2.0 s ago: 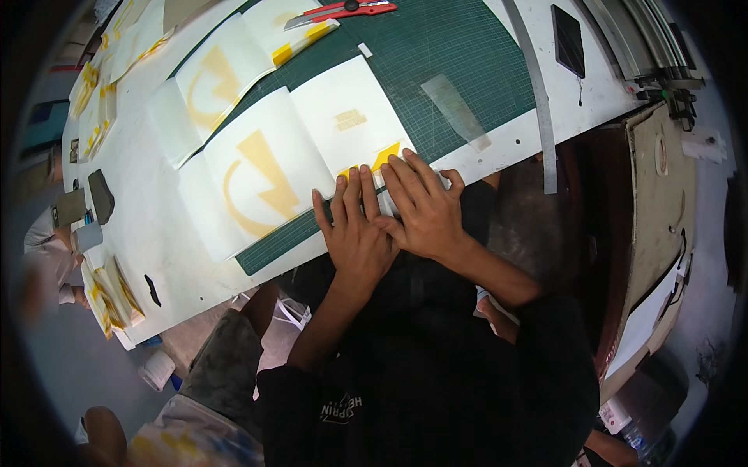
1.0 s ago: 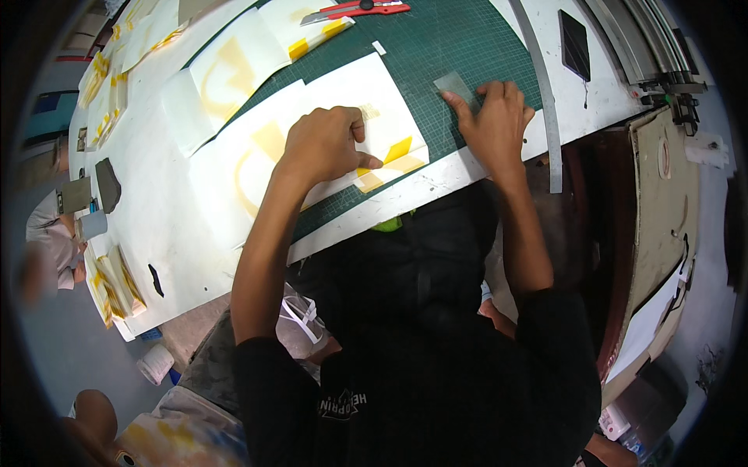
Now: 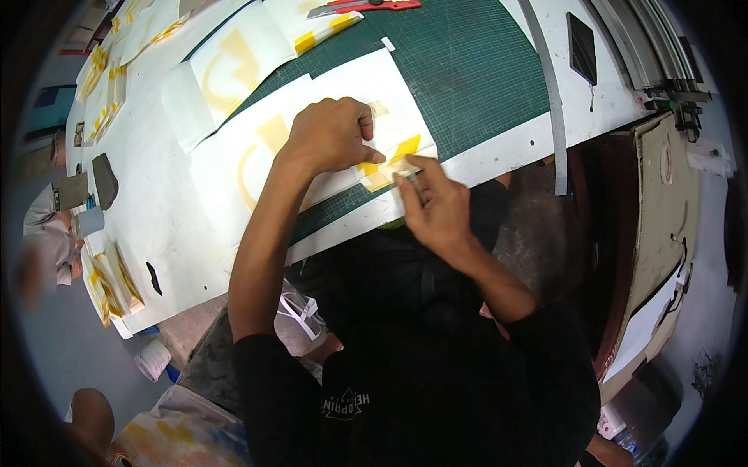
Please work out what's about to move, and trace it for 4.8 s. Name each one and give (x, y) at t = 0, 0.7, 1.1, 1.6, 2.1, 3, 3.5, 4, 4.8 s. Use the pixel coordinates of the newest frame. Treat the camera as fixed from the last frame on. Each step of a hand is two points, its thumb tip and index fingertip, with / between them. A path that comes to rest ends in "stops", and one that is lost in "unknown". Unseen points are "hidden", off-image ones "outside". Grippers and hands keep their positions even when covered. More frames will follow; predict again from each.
red utility knife: (367, 5) (367, 5) (367, 5) (367, 8) (438, 22) (447, 22) stops
clear plastic strip: (416, 195) (473, 102) stops
white sheet with yellow print: (306, 134) (307, 141) (298, 150) (131, 96) (268, 21) (256, 54) stops
left hand: (375, 164)/(359, 140) (382, 166)/(366, 144) (382, 174)/(368, 166) (93, 72)/(94, 88) (326, 20)/(315, 19) (368, 185)/(363, 166) (374, 195)/(367, 173) (377, 187)/(369, 174) (373, 193)/(366, 171)
right hand: (400, 181)/(409, 160) (428, 132)/(427, 107) (409, 160)/(415, 149) (393, 14)/(400, 7) (466, 35)/(468, 31) (412, 175)/(404, 166) (416, 173)/(408, 167) (407, 173)/(407, 164) (402, 155)/(406, 150)

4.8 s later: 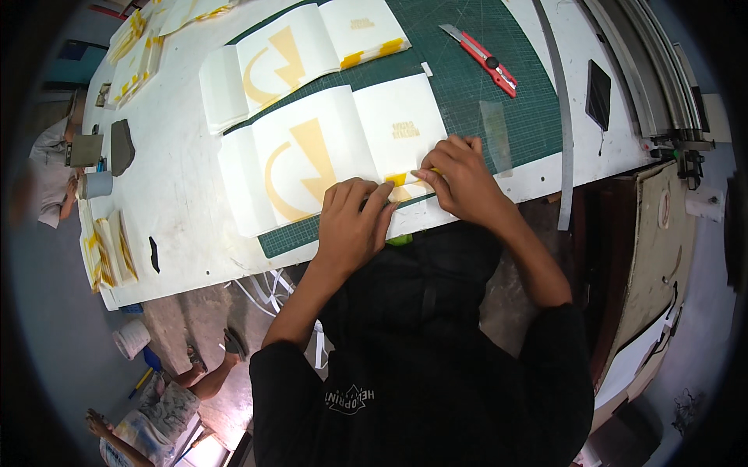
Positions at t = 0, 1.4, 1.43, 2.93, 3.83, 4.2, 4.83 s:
clear plastic strip: (497, 137) (497, 137) (497, 137) (497, 137) (493, 133) (466, 185) (411, 224)
left hand: (393, 206)/(390, 184) (399, 213)/(390, 181) (399, 213)/(390, 181) (394, 191)/(383, 181) (414, 179)/(382, 157) (413, 177)/(386, 150) (412, 175)/(387, 148)
right hand: (423, 175)/(428, 170) (395, 228)/(407, 190) (396, 227)/(409, 189) (396, 225)/(409, 185) (483, 142)/(506, 135) (456, 194)/(467, 166) (402, 216)/(414, 184)

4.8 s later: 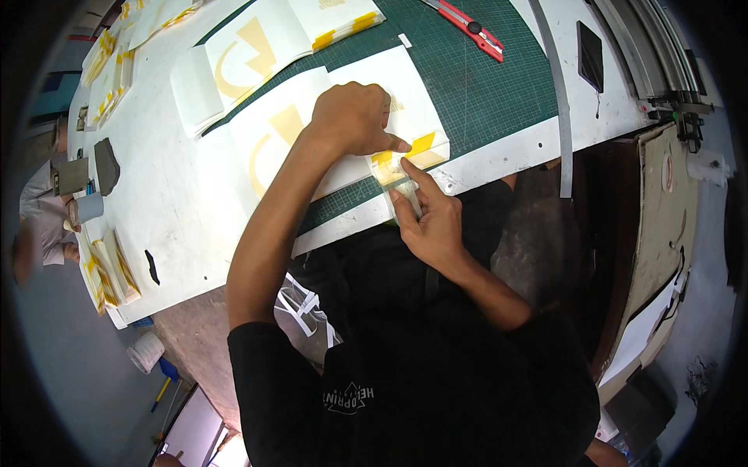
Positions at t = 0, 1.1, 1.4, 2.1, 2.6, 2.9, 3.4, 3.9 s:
clear plastic strip: (406, 204) (491, 115) (479, 100) stops
white sheet with yellow print: (320, 132) (320, 132) (308, 137) (241, 5) outside (260, 31) (268, 33) (268, 33)
left hand: (402, 153)/(372, 128) (409, 162)/(383, 145) (407, 165)/(395, 153) (222, 144)/(213, 145) (167, 78)/(155, 65) (235, 99)/(220, 80) (377, 259)/(372, 246) (376, 258)/(381, 240)
right hand: (395, 197)/(405, 162) (484, 116)/(499, 107) (446, 158)/(453, 126) outside unknown

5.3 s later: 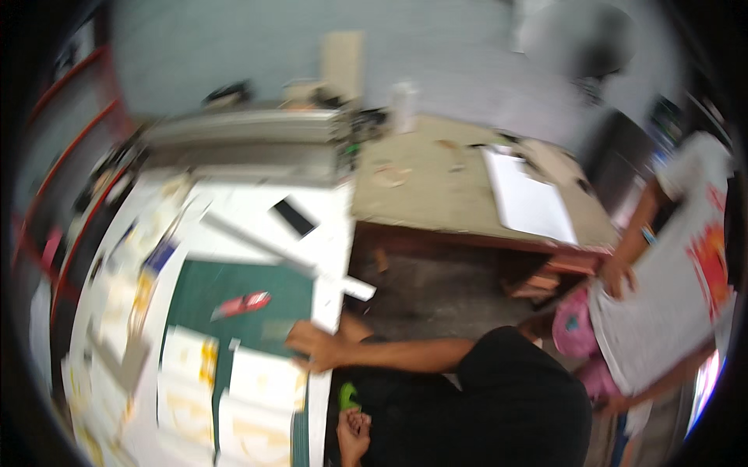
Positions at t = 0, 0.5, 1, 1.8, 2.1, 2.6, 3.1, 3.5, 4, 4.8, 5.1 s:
left hand: (367, 420)/(357, 407) (367, 445)/(370, 441) (372, 426)/(371, 430) (359, 428)/(360, 428) (360, 423)/(359, 424) (358, 420)/(357, 421) outside outside/(352, 465) (328, 416)/(304, 418) (321, 420)/(300, 419) (309, 411)/(294, 403)
right hand: (294, 360)/(286, 346) (304, 352)/(295, 339) (311, 356)/(300, 345) (303, 358)/(295, 347) (300, 361)/(295, 347) (303, 356)/(296, 345) (309, 364)/(297, 358) (319, 364)/(299, 357) (323, 372)/(301, 360) (318, 376)/(303, 373) (315, 381)/(304, 381)

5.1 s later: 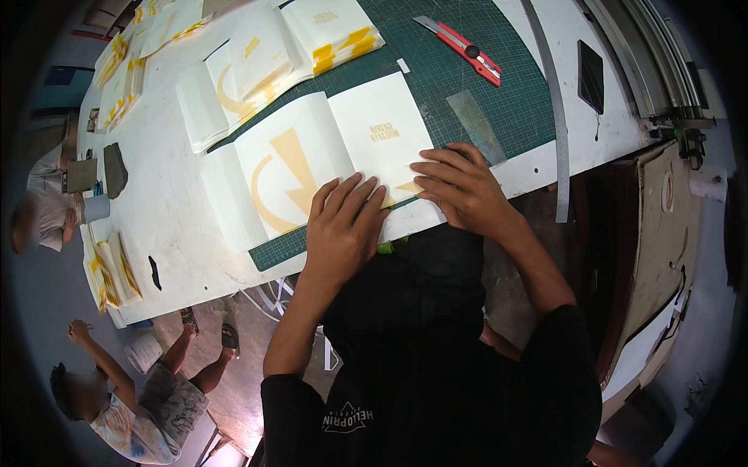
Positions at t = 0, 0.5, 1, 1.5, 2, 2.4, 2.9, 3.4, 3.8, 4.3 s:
left hand: (381, 211)/(381, 189) (378, 208)/(376, 188) (377, 206)/(376, 187) (382, 205)/(379, 191) (381, 204)/(380, 192) (377, 201)/(378, 191) (384, 215)/(378, 185) (403, 215)/(382, 183) (399, 213)/(381, 181) (394, 214)/(381, 181)
right hand: (427, 195)/(420, 183) (431, 192)/(421, 186) (431, 191)/(422, 187) (426, 191)/(422, 182) (425, 193)/(421, 183) (422, 190)/(422, 181) (419, 173)/(421, 165) (418, 170)/(422, 163) (420, 168)/(422, 155) (390, 228)/(397, 186)

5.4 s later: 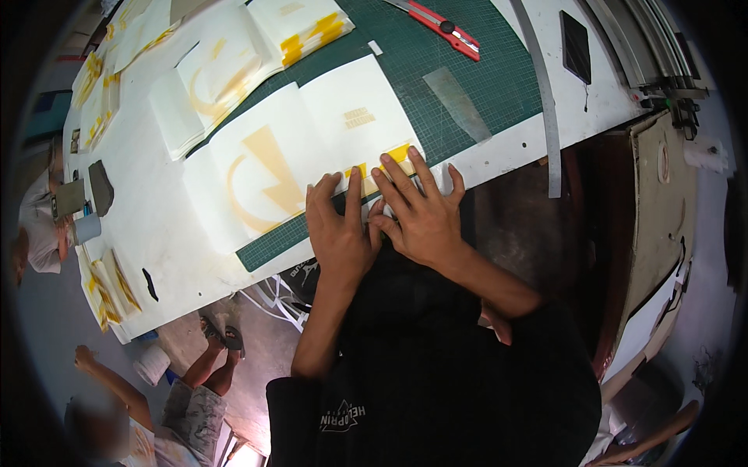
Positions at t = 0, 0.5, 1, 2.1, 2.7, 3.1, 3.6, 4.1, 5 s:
clear plastic strip: (457, 104) (457, 104) (457, 101) (381, 217) (377, 216) (389, 214) (441, 179) (411, 190) (460, 109)
white sheet with yellow print: (299, 145) (297, 145) (297, 145) (296, 151) (294, 151) (296, 149) (295, 148) (297, 149) (279, 159)
left hand: (376, 204)/(358, 172) (360, 164)/(341, 161) (364, 168)/(339, 157) (370, 169)/(339, 151) (371, 171)/(339, 152) (369, 170)/(336, 154) (367, 170)/(335, 152) (365, 169)/(337, 153) (341, 193)/(304, 153)
right hand: (376, 217)/(378, 174) (373, 213)/(378, 173) (447, 133)/(467, 115) (370, 195)/(378, 171) (369, 197)/(379, 176) (378, 194)/(389, 173) (431, 164)/(444, 144) (401, 180)/(413, 157) (404, 165)/(413, 155)

